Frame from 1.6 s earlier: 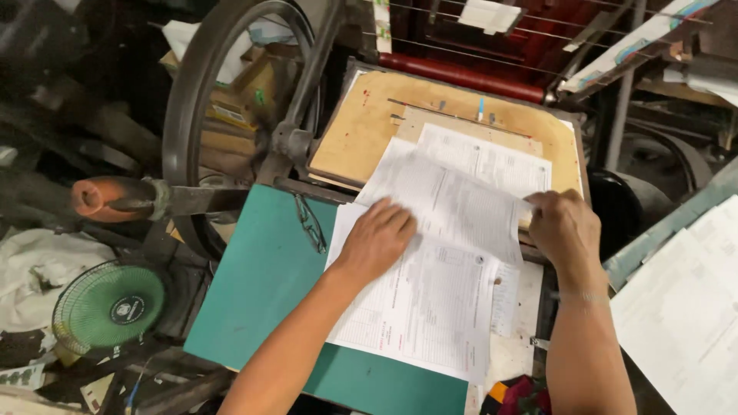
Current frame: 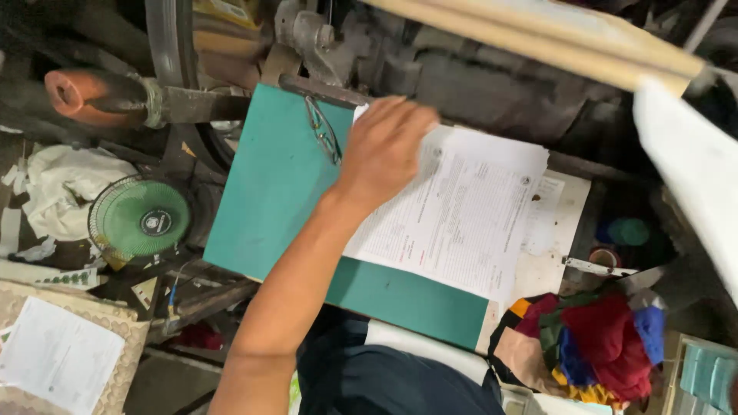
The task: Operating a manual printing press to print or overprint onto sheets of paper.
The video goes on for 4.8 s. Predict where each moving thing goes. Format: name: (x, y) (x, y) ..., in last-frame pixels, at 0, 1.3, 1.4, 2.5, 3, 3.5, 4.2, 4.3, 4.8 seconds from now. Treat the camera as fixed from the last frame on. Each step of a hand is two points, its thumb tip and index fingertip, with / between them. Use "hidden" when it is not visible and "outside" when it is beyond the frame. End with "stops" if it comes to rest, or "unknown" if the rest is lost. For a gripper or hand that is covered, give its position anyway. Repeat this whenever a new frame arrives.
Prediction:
printed form sheet: hidden hidden hidden (485, 45) (409, 208) (417, 236) stops
printed form sheet: hidden outside outside (560, 128) (482, 49) (496, 41) (522, 27) (525, 25) (451, 128)
printed form sheet: hidden hidden outside outside outside outside outside outside (510, 77)
left hand: (416, 128)/(425, 121) (364, 290)/(349, 264) (362, 286)/(349, 259) (440, 125)/(428, 88) (334, 273)/(346, 253) (372, 299)/(357, 263) (413, 239)/(409, 212) (432, 212)/(430, 184) (390, 158)/(397, 150)

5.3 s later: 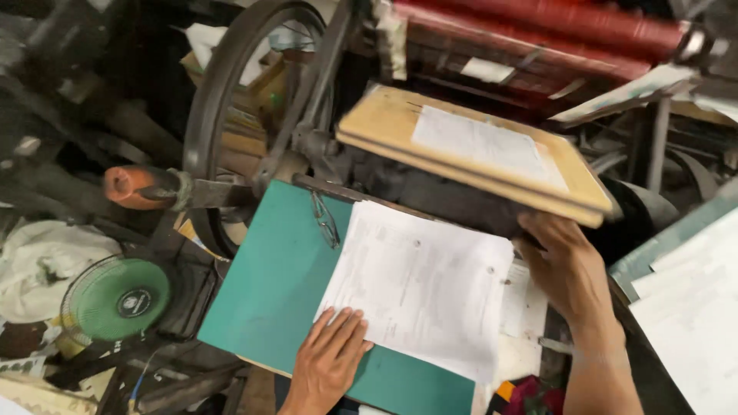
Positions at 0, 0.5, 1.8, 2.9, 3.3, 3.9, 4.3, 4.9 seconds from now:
printed form sheet: (487, 144) hidden (425, 247) (428, 279) (428, 279) hidden hidden hidden
printed form sheet: (695, 329) outside (478, 149) (476, 149) (475, 150) (437, 251) (433, 248) (482, 251)
printed form sheet: hidden hidden (695, 325) (737, 353) (628, 276) (482, 155) (502, 128) (502, 128)
left hand: (357, 342)/(362, 323) (380, 337)/(369, 312) (354, 285)/(369, 268) (388, 330)/(377, 304) (463, 226)/(458, 196) (373, 289)/(383, 271) (384, 316)/(376, 295) (394, 311)/(385, 284)
right hand: (523, 244)/(527, 221) outside (511, 182)/(500, 174) outside (666, 381)/(665, 354) (524, 193)/(513, 187) (550, 231)/(555, 215) unknown

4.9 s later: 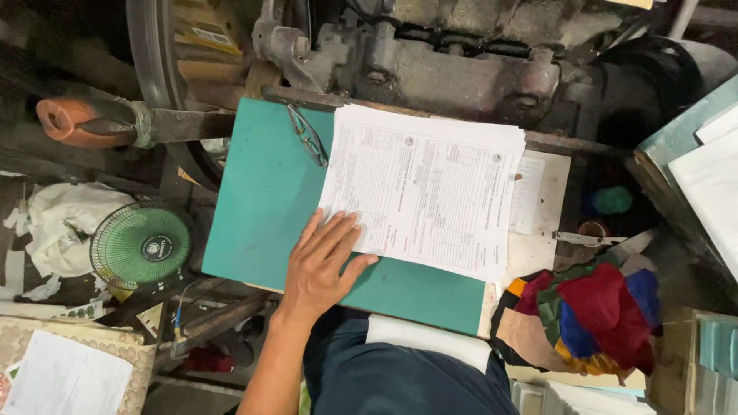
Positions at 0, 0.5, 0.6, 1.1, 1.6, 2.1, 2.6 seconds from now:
printed form sheet: outside outside (483, 17) (412, 181) (407, 224) stops
printed form sheet: (713, 202) (694, 163) (638, 149) (474, 33) (470, 35) (467, 37) (464, 38)
printed form sheet: hidden hidden hidden outside outside outside (695, 196)
left hand: (372, 258)/(357, 231) (450, 119)/(442, 79) (468, 103)/(450, 52) (338, 226)/(351, 206) (354, 293)/(339, 270) (361, 284)/(348, 263) (453, 131)/(441, 83)

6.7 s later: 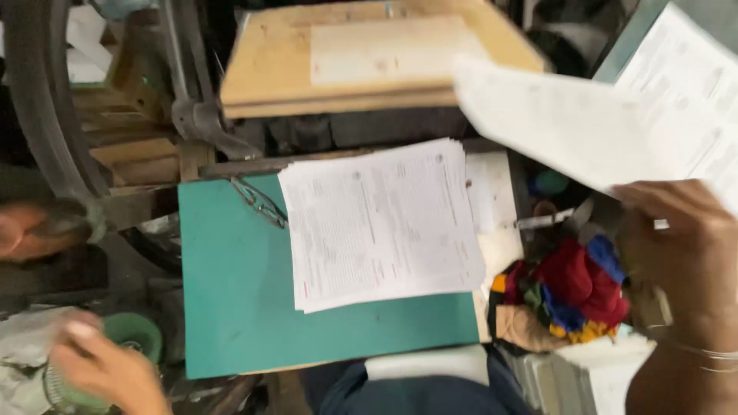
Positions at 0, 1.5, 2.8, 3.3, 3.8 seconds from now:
press lever with orange handle: (32, 231) (22, 72) (3, 308) stops
eyeglasses: (258, 202) (258, 202) (258, 202) (242, 241) (250, 246)
printed form sheet: (565, 124) (688, 201) (385, 89) (386, 89) hidden
printed form sheet: (690, 86) (690, 86) (690, 86) (690, 86) (711, 198)
left hand: (86, 318)/(90, 320) (30, 59)/(16, 56) (274, 256)/(226, 248) (250, 264)/(224, 225) (381, 290)/(363, 267)
right hand: (622, 189)/(610, 186) (692, 297)/(691, 281) (452, 106)/(437, 106) (594, 235)/(618, 206) (708, 274)/(725, 278)

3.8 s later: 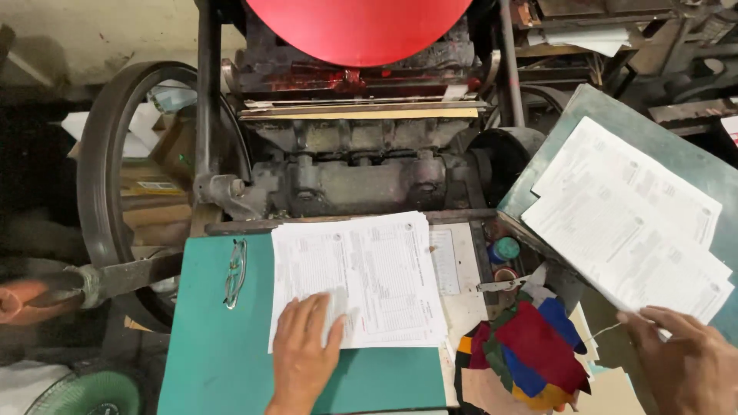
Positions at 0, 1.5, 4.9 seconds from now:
printed form sheet: (628, 248) (366, 147) (353, 293)
left hand: (336, 316)/(321, 294) (287, 332)/(295, 310) unknown
right hand: (635, 316)/(651, 321) (413, 166)/(405, 160) unknown

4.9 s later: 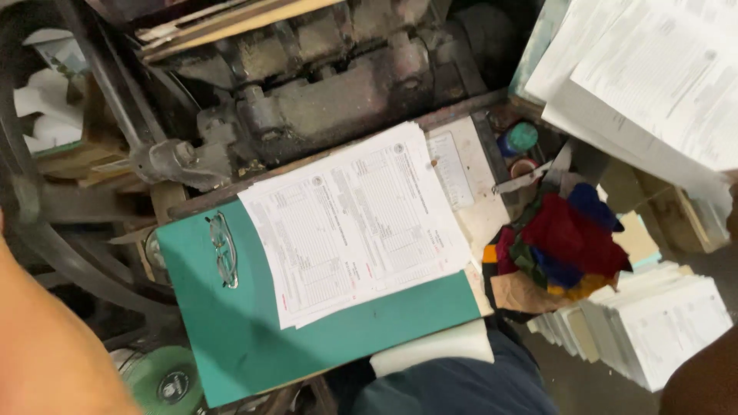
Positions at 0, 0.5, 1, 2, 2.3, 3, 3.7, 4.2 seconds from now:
printed form sheet: hidden (424, 100) (317, 67) hidden hidden (331, 132) (347, 268) (343, 251)
printed form sheet: hidden (618, 116) (618, 116) (668, 130) (671, 115) (367, 77) hidden hidden
printed form sheet: hidden hidden hidden (633, 138) (633, 138) (633, 138) (633, 138) (654, 111)

